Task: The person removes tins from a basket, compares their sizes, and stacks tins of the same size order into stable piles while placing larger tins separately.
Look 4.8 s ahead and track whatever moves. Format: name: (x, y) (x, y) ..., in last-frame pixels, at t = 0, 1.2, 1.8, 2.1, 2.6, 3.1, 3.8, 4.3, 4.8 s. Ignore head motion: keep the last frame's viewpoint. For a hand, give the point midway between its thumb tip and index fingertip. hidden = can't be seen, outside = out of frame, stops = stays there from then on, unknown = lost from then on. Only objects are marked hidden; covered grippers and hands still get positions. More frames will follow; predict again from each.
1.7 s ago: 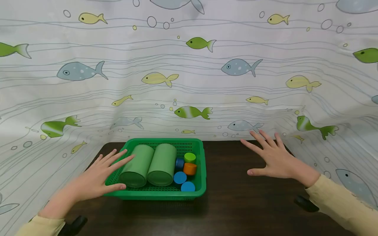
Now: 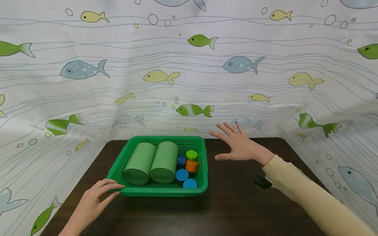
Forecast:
right hand: (210, 145) (177, 138) (174, 146) (174, 152) (175, 160) (176, 161) (176, 160) (176, 161) (176, 157)

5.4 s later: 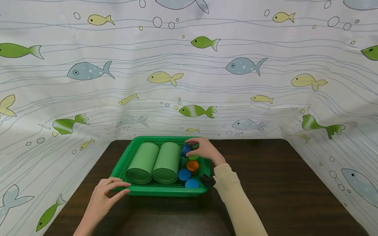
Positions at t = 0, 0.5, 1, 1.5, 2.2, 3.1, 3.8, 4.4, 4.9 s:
small blue tin: (187, 150) (198, 145) (212, 144) (219, 152) (220, 167) (220, 171) stops
right hand: (182, 150) (196, 144) (210, 144) (218, 153) (218, 168) (217, 173) (216, 172) (217, 172) (218, 167)

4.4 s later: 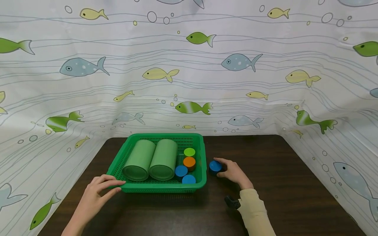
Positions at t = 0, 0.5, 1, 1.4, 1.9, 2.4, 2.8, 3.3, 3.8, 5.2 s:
small lime green tin: (189, 153) (189, 153) (189, 153) (189, 153) (189, 153) (189, 153) (188, 153) (185, 153) (183, 147) (208, 147)
right hand: (213, 168) (214, 163) (203, 142) (185, 139) (172, 148) (177, 151) (181, 155) (180, 157) (178, 150) (202, 147)

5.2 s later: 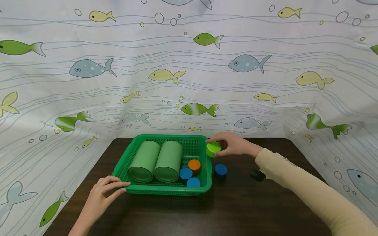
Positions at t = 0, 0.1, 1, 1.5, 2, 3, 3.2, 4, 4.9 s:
small lime green tin: (214, 149) (216, 149) (222, 163) (222, 165) stops
right hand: (208, 150) (210, 151) (217, 164) (217, 166) (217, 166) (199, 150) (192, 153) (184, 164) (187, 169)

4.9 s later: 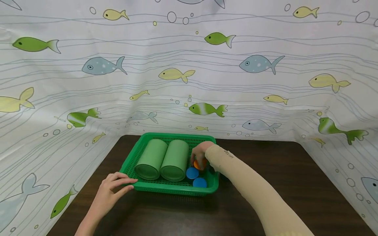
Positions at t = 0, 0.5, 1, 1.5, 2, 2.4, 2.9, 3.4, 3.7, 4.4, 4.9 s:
small orange tin: (199, 165) (197, 163) (198, 160) (209, 148) (222, 150) (229, 154) (230, 155) (231, 158) (230, 160) stops
right hand: (194, 169) (193, 169) (193, 161) (202, 151) (216, 151) (222, 156) (224, 156) (224, 159) stops

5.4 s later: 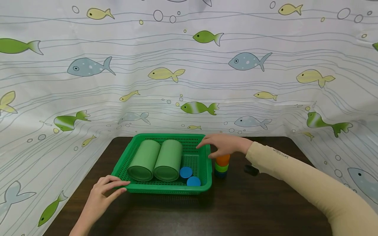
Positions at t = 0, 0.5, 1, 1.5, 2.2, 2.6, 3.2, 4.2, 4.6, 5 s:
small blue tin: (186, 174) (186, 174) (186, 174) (186, 173) (188, 169) (188, 168) (188, 168) (189, 167) (190, 165) (189, 163)
right hand: (200, 155) (186, 164) (184, 170) (182, 176) (185, 168) (184, 169) (184, 175) (185, 171) (186, 168) (186, 166)

